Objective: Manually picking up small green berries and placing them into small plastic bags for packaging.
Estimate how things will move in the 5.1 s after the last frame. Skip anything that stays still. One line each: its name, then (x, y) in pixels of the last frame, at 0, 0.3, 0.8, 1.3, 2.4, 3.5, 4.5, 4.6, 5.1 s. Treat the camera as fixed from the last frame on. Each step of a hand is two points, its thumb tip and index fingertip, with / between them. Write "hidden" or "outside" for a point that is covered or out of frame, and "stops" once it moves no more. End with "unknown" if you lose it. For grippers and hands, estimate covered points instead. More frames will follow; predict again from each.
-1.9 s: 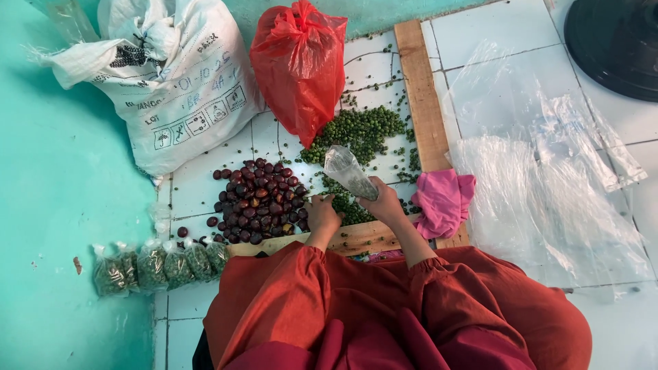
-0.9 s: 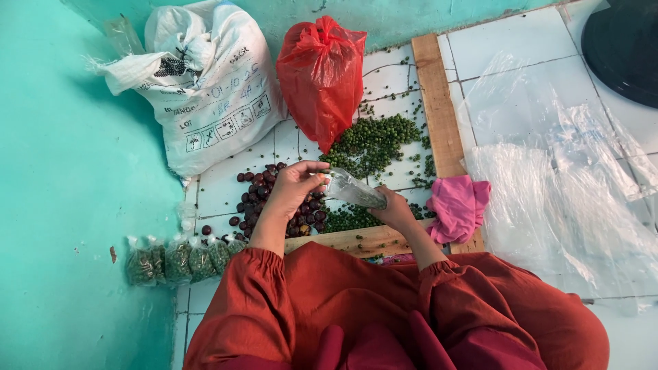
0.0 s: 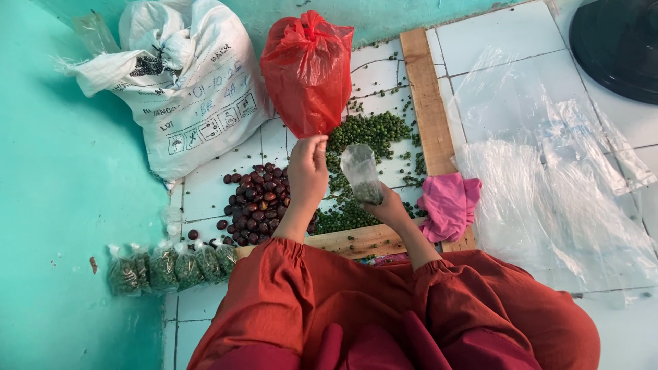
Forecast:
small clear plastic bag of green berries: (362, 176) (363, 173) (361, 176) (350, 188) (362, 175) (362, 174) (354, 183) stops
left hand: (321, 142)/(326, 138) (343, 206)/(336, 197) (342, 204)/(344, 202) (318, 171)/(318, 165) (322, 217)/(323, 223) (354, 210)/(352, 210) (333, 160)/(332, 155) (337, 157)/(339, 157) (343, 168)/(339, 163)

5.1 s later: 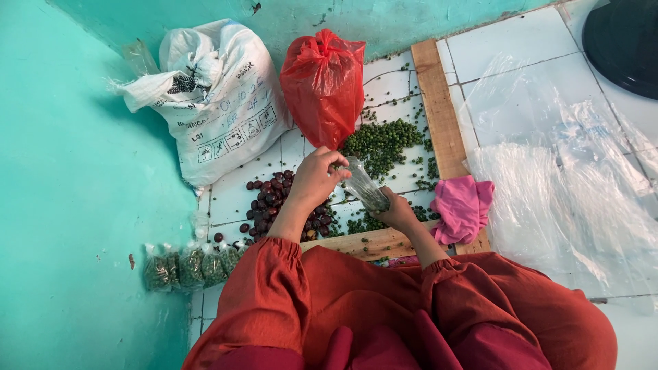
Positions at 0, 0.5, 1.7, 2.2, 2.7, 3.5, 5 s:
small clear plastic bag of green berries: (365, 187) (365, 186) (369, 182) (365, 186) (367, 189) (340, 223) (358, 191)
left hand: (350, 171)/(347, 167) (339, 168)/(340, 171) (350, 221)/(351, 220) (339, 167)/(340, 160) (325, 202)/(318, 170) (349, 208)/(365, 219) (359, 170)/(361, 176)
right hand: (372, 215)/(375, 193) (371, 215)/(374, 192) (372, 208)/(378, 188) (374, 213)/(376, 192) (356, 225)/(366, 192) (319, 224)/(319, 169) (368, 193)/(367, 189)

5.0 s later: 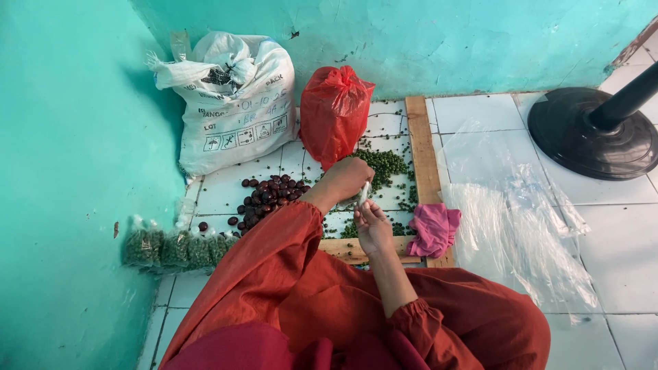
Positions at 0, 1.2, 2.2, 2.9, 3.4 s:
small clear plastic bag of green berries: (359, 199) (362, 208) (359, 214) (354, 216) (367, 229)
left hand: (366, 180)/(366, 185) (360, 189)/(361, 187) (362, 194)/(364, 201) (353, 201)/(358, 201) (369, 206)/(373, 211)
right hand: (365, 203)/(364, 201) (360, 197)/(368, 195) (369, 202)/(367, 196) (358, 202)/(358, 200) (377, 191)/(373, 194)

